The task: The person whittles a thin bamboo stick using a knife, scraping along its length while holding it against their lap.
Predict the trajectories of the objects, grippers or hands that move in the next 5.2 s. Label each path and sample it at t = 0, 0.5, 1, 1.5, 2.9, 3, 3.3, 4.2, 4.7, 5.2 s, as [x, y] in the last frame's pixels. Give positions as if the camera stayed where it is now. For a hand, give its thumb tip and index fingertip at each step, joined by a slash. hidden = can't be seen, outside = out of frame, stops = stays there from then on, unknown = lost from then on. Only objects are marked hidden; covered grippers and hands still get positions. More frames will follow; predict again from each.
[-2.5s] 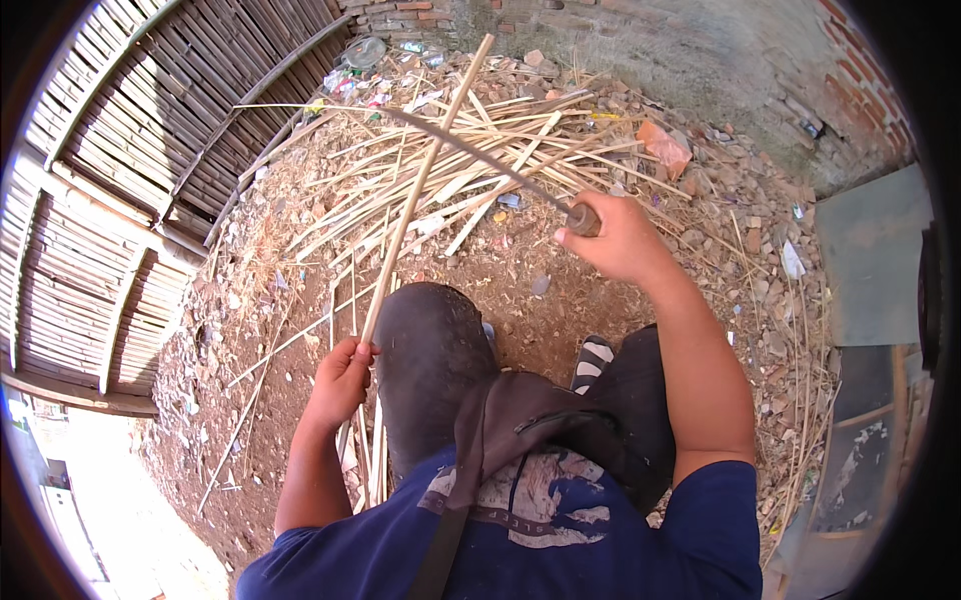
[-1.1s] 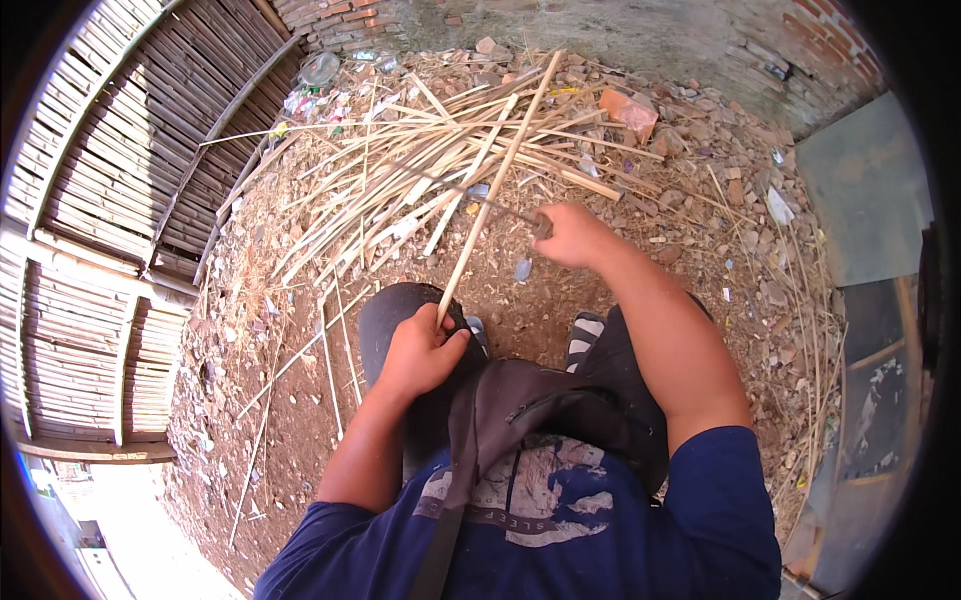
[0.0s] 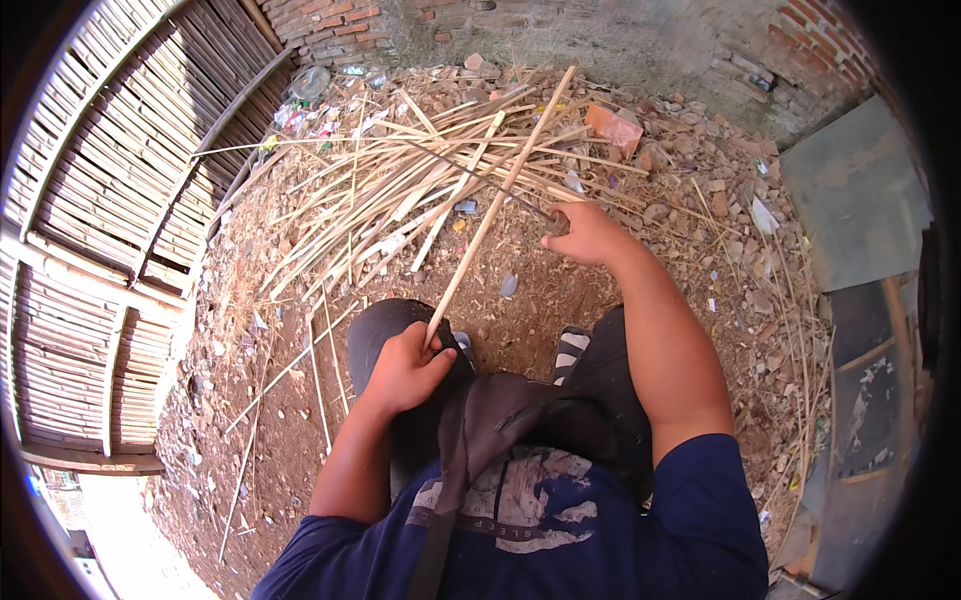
long knife with wooden handle: [493, 184] [475, 188] [461, 197] [440, 258] [428, 282] [438, 269] [413, 276] [440, 239] [418, 283] [403, 288]
right hand: [542, 244]/[550, 228] [533, 240]/[542, 224] [528, 253]/[532, 235] [528, 280]/[526, 269] [513, 281]/[520, 270] [519, 277]/[525, 267] [508, 281]/[511, 272] [515, 277]/[516, 265] [501, 297]/[505, 286] [498, 293]/[498, 283]

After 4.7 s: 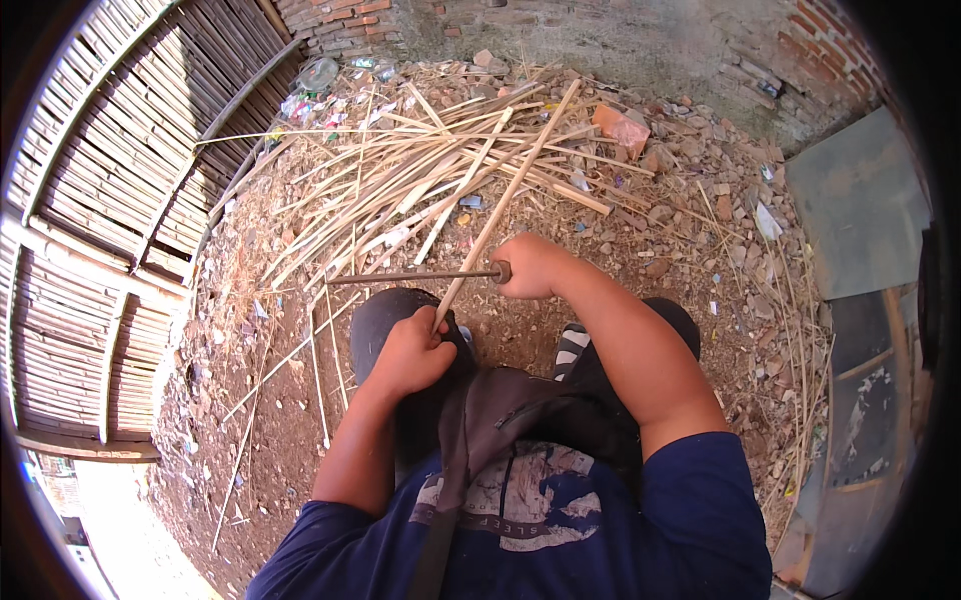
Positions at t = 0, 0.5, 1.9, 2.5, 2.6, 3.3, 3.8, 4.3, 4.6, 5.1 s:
long knife with wooden handle: [422, 274] [407, 280] [448, 222] [452, 234] [473, 196] [455, 220] [423, 248] [448, 230] [434, 255] [509, 157]
right hand: [504, 292]/[508, 281] [502, 287]/[502, 277] [524, 262]/[522, 253] [525, 264]/[527, 257] [529, 251]/[530, 243] [528, 261]/[527, 256] [509, 278]/[509, 269] [518, 267]/[519, 262] [521, 268]/[523, 261] [552, 224]/[554, 212]

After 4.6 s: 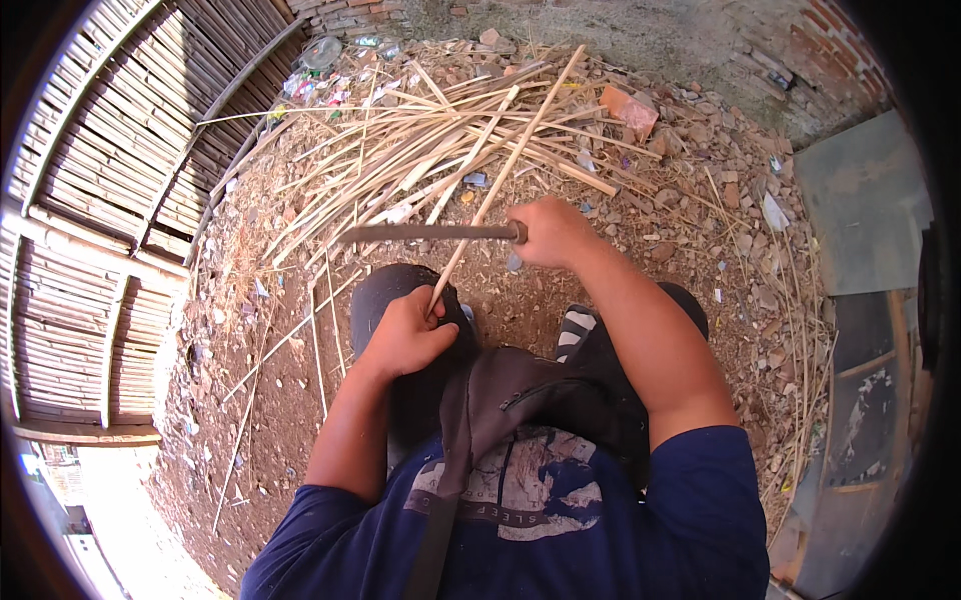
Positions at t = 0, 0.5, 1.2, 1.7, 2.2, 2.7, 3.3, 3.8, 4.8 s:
thin bamboo stick: [497, 184] [513, 196] [484, 170] [438, 283] stops
long knife with wooden handle: [435, 232] [513, 134] [449, 184] [428, 275] [469, 184] [424, 263] [457, 215] [440, 227] [507, 165]
left hand: [451, 331]/[434, 320] [451, 333]/[432, 323] [435, 304]/[432, 312] [374, 388]/[368, 408] [375, 394]/[367, 409] [374, 400]/[367, 412] [375, 394]/[365, 407] [371, 397]/[361, 409] [366, 388]/[357, 403]
right hand: [524, 247]/[527, 240] [556, 203]/[558, 190] [521, 235]/[536, 216] [511, 281]/[508, 267] [525, 238]/[523, 223] [515, 269]/[514, 255] [527, 249]/[527, 237] [522, 260]/[523, 248] [554, 224]/[558, 213]

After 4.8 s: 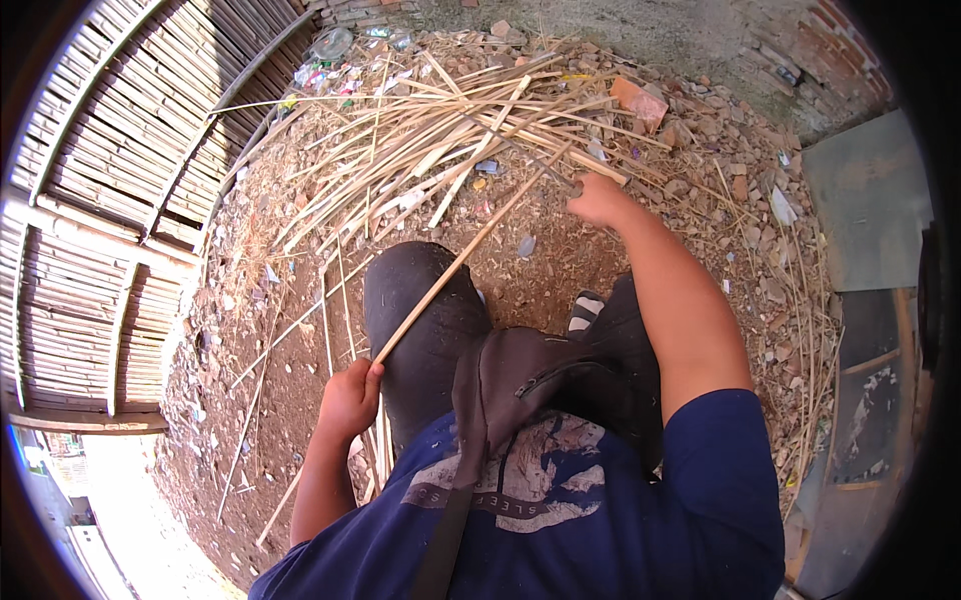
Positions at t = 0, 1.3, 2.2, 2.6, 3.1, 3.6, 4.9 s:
thin bamboo stick: [455, 264] [446, 255] [450, 252] [451, 240] [471, 276] [473, 274] [461, 239]
long knife with wooden handle: [521, 150] [469, 181] [523, 130] [523, 113] [492, 138] [450, 180] [439, 268]
left hand: [379, 365]/[369, 381] [376, 367]/[370, 388] [381, 373]/[372, 391] [381, 369]/[375, 370] [391, 381]/[387, 377] [394, 389]/[381, 390] [386, 412]/[378, 432]
right hand: [567, 208]/[570, 197] [539, 227]/[541, 216] [548, 193]/[566, 175] [526, 186]/[532, 186] [501, 205]/[504, 203] [500, 230]/[513, 208] [519, 276]/[525, 252]

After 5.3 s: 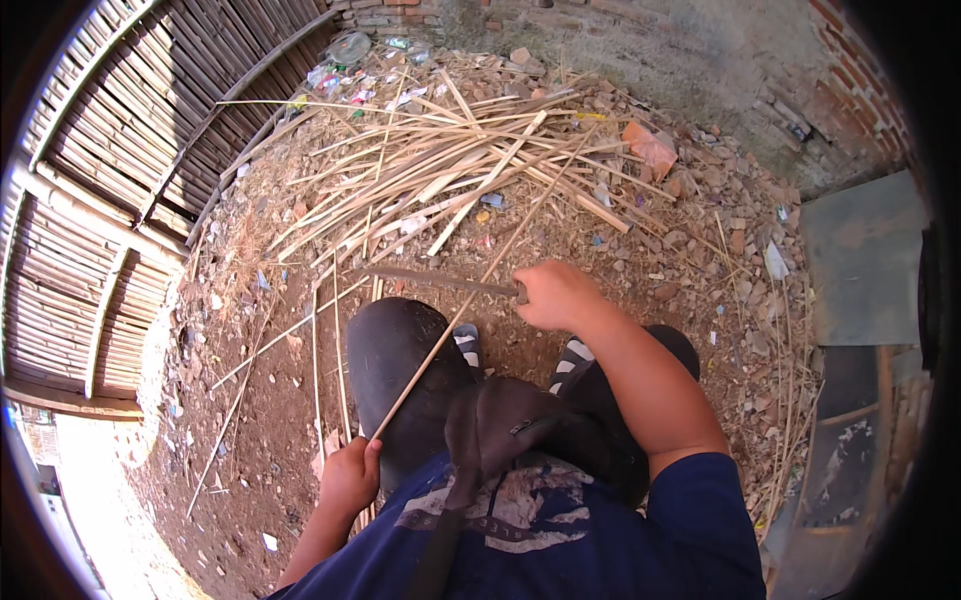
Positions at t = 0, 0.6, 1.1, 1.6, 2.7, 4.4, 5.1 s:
thin bamboo stick: [467, 303] [485, 301] [468, 288] [468, 282] [466, 273] [455, 275] [450, 289]
long knife with wooden handle: [447, 280] [458, 279] [441, 294] [439, 290] [440, 279] [464, 240] [464, 245]
left hand: [376, 441]/[366, 458] [381, 436]/[370, 452] [381, 430]/[372, 448] [381, 429]/[371, 444] [382, 423]/[375, 442] [372, 413]/[365, 429] [363, 422]/[358, 436]
right hand: [527, 309]/[525, 291] [523, 309]/[528, 294] [517, 312]/[519, 297] [519, 313]/[518, 298] [521, 304]/[521, 286] [538, 274]/[541, 262] [539, 269]/[535, 252]

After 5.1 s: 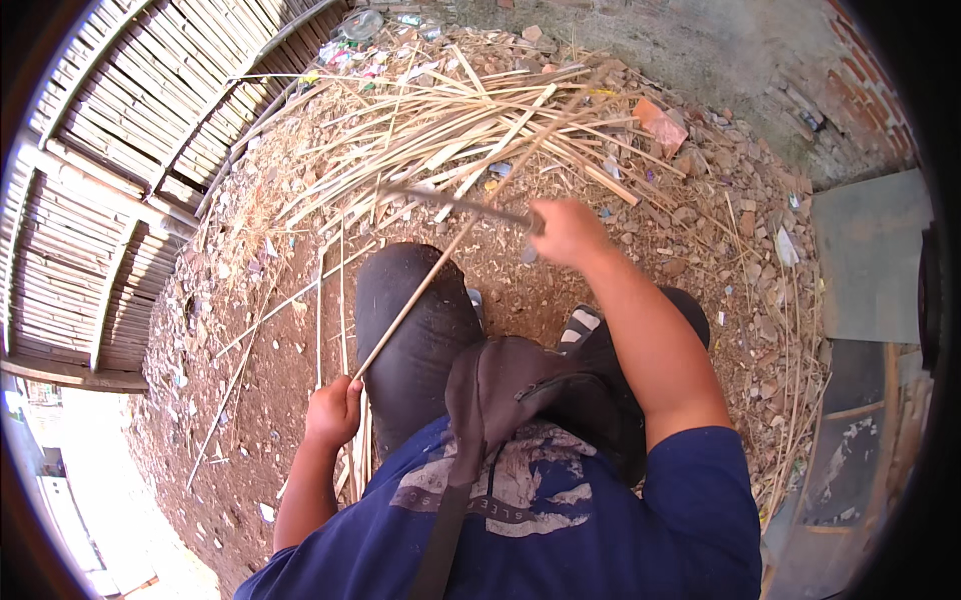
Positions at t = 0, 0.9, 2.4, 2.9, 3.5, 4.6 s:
long knife with wooden handle: [464, 204] [467, 200] [542, 124] [465, 187] [468, 206] [545, 132]
right hand: [539, 228]/[535, 212] [540, 232]/[536, 223] [561, 190]/[573, 181] [526, 236]/[534, 220] [543, 241]/[542, 225] [565, 205]/[580, 190]

